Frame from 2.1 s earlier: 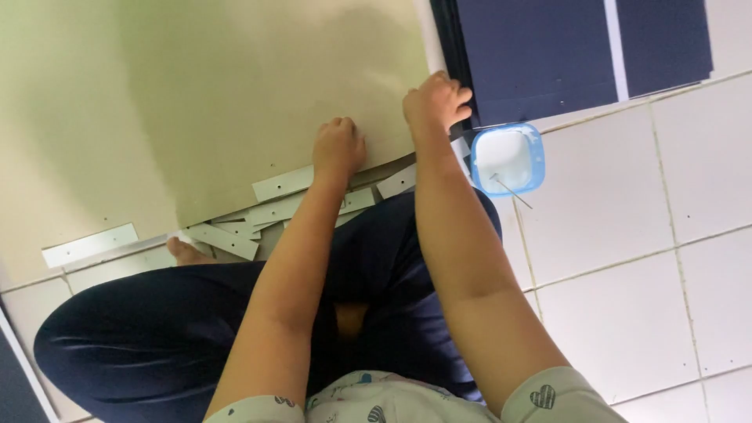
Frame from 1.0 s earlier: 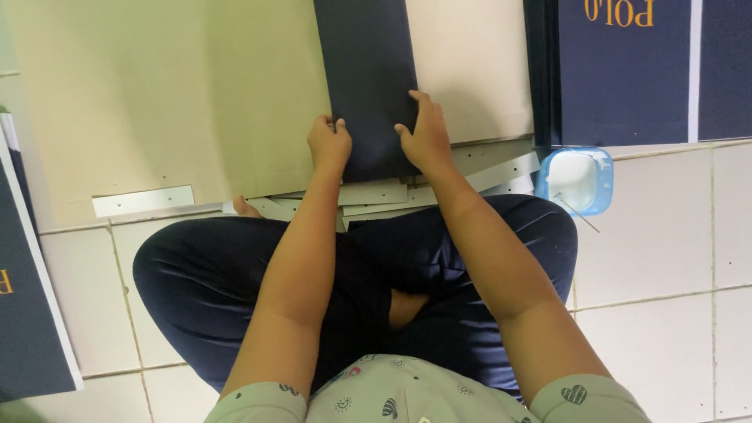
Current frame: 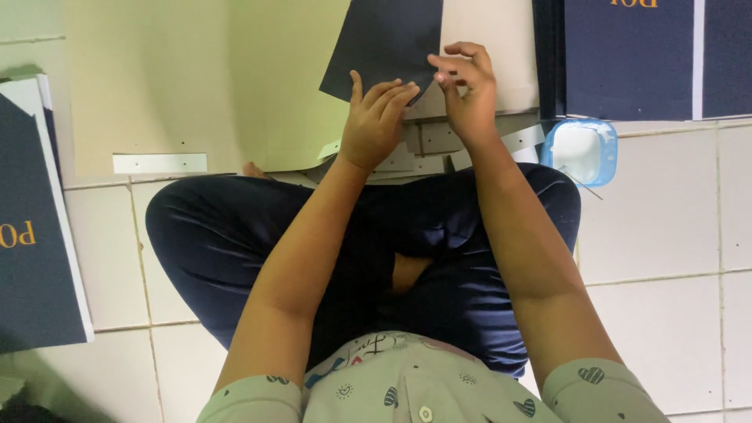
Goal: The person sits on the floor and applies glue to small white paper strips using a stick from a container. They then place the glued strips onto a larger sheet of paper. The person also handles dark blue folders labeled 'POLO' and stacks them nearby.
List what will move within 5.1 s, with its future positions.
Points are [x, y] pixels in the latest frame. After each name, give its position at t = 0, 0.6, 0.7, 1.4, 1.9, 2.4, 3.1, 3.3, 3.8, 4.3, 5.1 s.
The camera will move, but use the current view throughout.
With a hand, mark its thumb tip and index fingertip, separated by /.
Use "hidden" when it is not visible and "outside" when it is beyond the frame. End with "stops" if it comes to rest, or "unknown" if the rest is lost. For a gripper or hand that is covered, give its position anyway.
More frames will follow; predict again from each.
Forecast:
navy POLO paper sheet with beige inside: [259, 76] [250, 86] [249, 82] [257, 77] [269, 74] [271, 61] [271, 65] [274, 68] [275, 70] [276, 65] [291, 50]
left hand: [403, 101]/[415, 92] [390, 123]/[384, 117] [380, 119]/[381, 118] [346, 127]/[349, 122] [385, 121]/[369, 120] [358, 115]/[385, 83] [373, 113]/[362, 117] [375, 119]/[363, 126] [381, 123]/[371, 136] [384, 123]/[375, 145] [390, 134]/[375, 148]
right hand: [437, 70]/[431, 60] [401, 91]/[405, 97] [399, 92]/[405, 94] [399, 72]/[403, 61] [391, 68]/[395, 73] [384, 65]/[393, 80] [380, 72]/[383, 82] [380, 78]/[382, 91] [391, 82]/[399, 101] [405, 62]/[407, 88] unknown

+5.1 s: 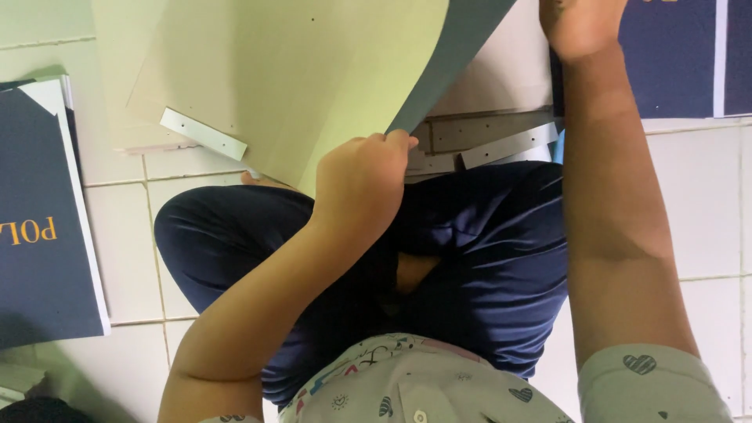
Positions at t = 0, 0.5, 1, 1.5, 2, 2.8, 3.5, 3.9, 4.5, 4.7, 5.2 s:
navy POLO paper sheet with beige inside: [311, 65] [305, 30] [300, 17] [304, 50] [360, 49] [343, 52] [331, 62] [282, 67] [253, 74] [253, 74] [281, 74]
left hand: [407, 147]/[392, 160] [391, 170]/[381, 164] [362, 168]/[354, 163] [377, 157]/[365, 182] [316, 143]/[309, 163] [425, 136]/[434, 135] [412, 134]/[412, 138] [402, 124]/[401, 129] [255, 133]/[252, 146] [210, 147]/[213, 157] [177, 157]/[157, 166]

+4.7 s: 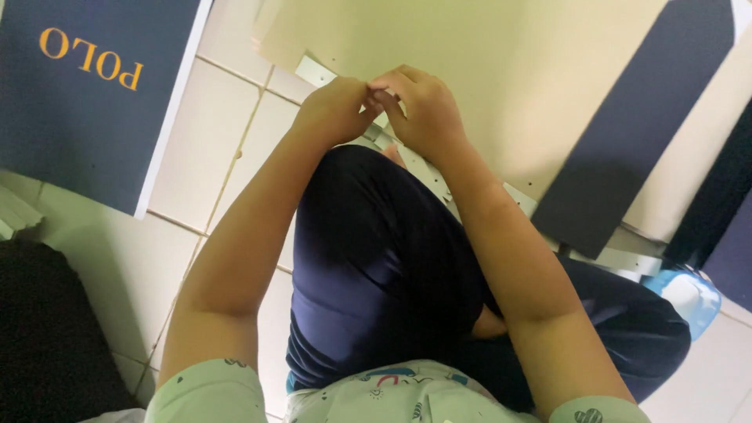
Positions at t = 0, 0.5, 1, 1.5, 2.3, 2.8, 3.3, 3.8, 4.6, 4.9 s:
navy POLO paper sheet with beige inside: [493, 71] [478, 71] [496, 75] [535, 103] [579, 137] [572, 126] [531, 111] [507, 112] [501, 122] [500, 123]
left hand: [378, 104]/[368, 112] [312, 79]/[281, 73] [342, 40]/[340, 25] [444, 18]/[446, 23] [465, 34]/[467, 22] [449, 42]/[448, 44] [368, 48]/[367, 33] [331, 66]/[332, 50] [326, 81]/[322, 47] [327, 71]/[324, 50]
right hand: [381, 92]/[376, 92] [357, 127]/[351, 84] [362, 105]/[365, 65] [441, 78]/[430, 63] [474, 127]/[495, 100] [464, 141]/[493, 107] [399, 129]/[428, 91] [385, 139]/[406, 125] [379, 141]/[387, 137] [380, 140]/[388, 138]

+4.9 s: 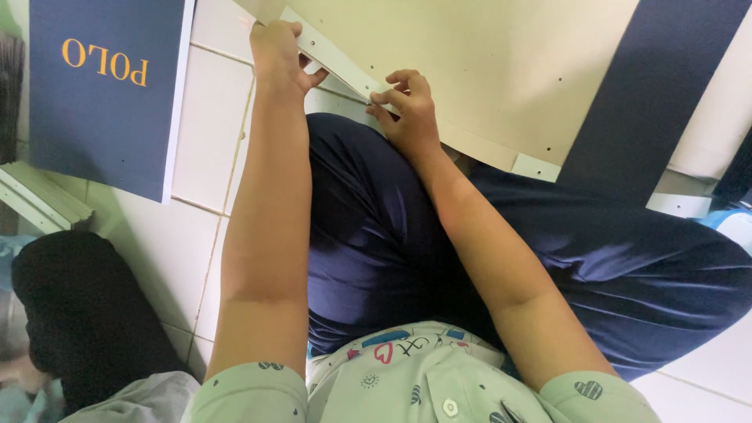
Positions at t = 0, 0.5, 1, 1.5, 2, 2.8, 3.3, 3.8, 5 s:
navy POLO paper sheet with beige inside: [488, 65] [567, 63] [603, 51] [579, 77] [578, 87] [569, 90] [563, 91] [560, 80] [606, 24]
left hand: [297, 38]/[292, 16] [488, 31]/[494, 3] [568, 114]/[583, 69] [508, 72]/[461, 66] [504, 78]/[460, 67] [493, 75]/[454, 63] [489, 75]/[446, 59] [486, 66]/[443, 64] [554, 85]/[481, 49]
right hand: [368, 105]/[376, 102] [543, 52]/[514, 43] [635, 144]/[645, 146] [605, 170]/[625, 176] [607, 174]/[624, 181] [605, 172]/[615, 175] [590, 175]/[610, 177] [607, 146]/[624, 143] [556, 156]/[574, 134]

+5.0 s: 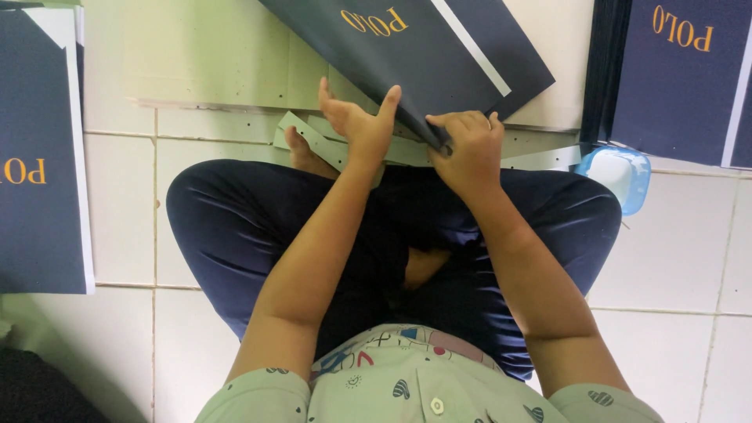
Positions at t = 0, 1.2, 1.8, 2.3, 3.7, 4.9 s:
navy POLO paper sheet with beige inside: [417, 35] [387, 51] [393, 53] [398, 58] [412, 59] [348, 53]
left hand: [398, 91]/[333, 78] [449, 114]/[452, 106] [440, 114]/[452, 111] [416, 101]/[422, 101] [393, 92]/[404, 92] [209, 69]/[216, 63]
right hand: [428, 147]/[432, 126] [472, 130]/[475, 121] [451, 127]/[457, 122] [497, 106]/[479, 119] [415, 86]/[420, 88] [394, 57]/[401, 64]

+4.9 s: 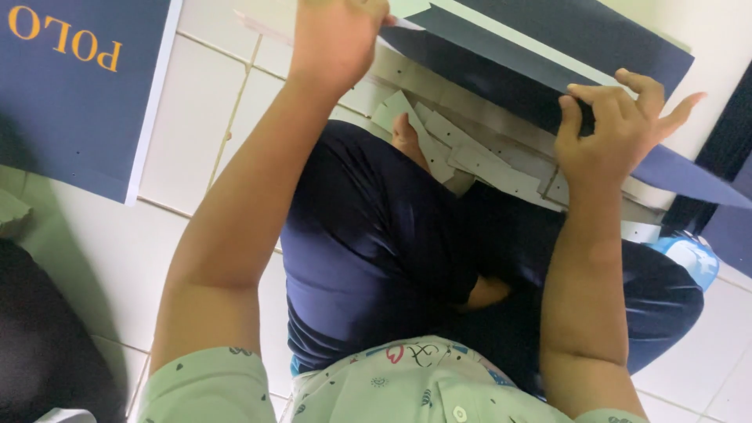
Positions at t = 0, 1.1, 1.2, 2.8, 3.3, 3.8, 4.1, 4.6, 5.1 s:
navy POLO paper sheet with beige inside: [529, 65] [528, 95] [535, 95] [494, 40] [471, 35] [457, 46] [456, 53] [453, 53] [451, 50]
left hand: [367, 21]/[380, 18] [411, 115]/[414, 110] [402, 130]/[410, 112] [299, 1]/outside outside unknown
right hand: [571, 86]/[573, 95] [418, 133]/[425, 114] [413, 138]/[425, 123] [685, 147]/[668, 137] [705, 170]/[688, 153] [469, 127]/[470, 117] [446, 107]/[445, 90] [504, 59]/[505, 50] [539, 66]/[556, 60]

